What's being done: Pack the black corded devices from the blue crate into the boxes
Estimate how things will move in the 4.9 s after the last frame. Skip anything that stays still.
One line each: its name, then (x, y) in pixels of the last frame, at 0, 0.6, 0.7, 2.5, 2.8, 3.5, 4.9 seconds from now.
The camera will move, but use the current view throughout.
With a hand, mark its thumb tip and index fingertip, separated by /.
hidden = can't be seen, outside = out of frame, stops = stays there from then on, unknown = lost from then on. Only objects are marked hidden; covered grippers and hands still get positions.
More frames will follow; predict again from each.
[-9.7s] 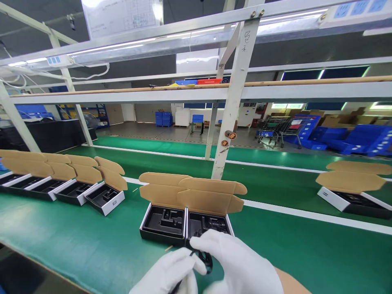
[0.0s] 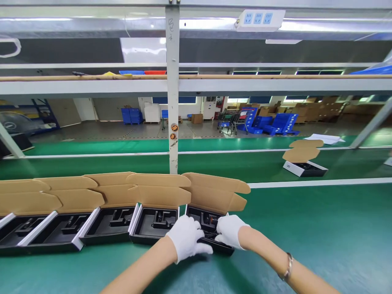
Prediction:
open cardboard box with black tray: (211, 214) (213, 171) (202, 165) (225, 165) stops
black corded device: (210, 223) (211, 179) (199, 173) (226, 173) stops
black corded device: hidden hidden hidden hidden (177, 285) (152, 248) (177, 282)
left hand: (212, 246)/(202, 236) (152, 242)/(150, 218) (144, 241)/(143, 219) outside (172, 260)/(188, 253) (153, 226)/(158, 235) outside
right hand: (214, 233)/(219, 234) (217, 191)/(216, 189) (204, 182)/(206, 178) unknown

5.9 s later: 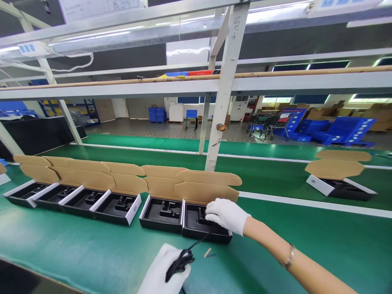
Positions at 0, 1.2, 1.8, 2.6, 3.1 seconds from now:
black corded device: (208, 216) (210, 226) (217, 232) (208, 218) (214, 217)
left hand: (186, 258)/(189, 260) (190, 209)/(199, 206) (230, 220)/(215, 229) (204, 237)/(196, 226) (198, 227)/(194, 224)
right hand: (208, 215)/(208, 215) (216, 231)/(215, 245) (221, 214)/(208, 203) (218, 228)/(217, 227) (211, 239)/(210, 233)

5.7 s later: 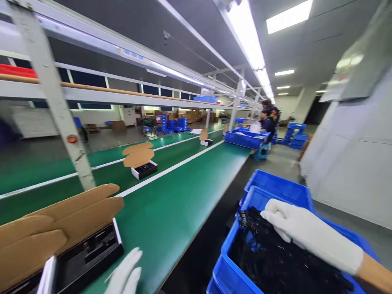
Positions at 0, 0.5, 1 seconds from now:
black corded device: (252, 219) (177, 250) outside
right hand: (258, 211)/(270, 224) (105, 211)/(117, 213) (74, 140)/(81, 137)

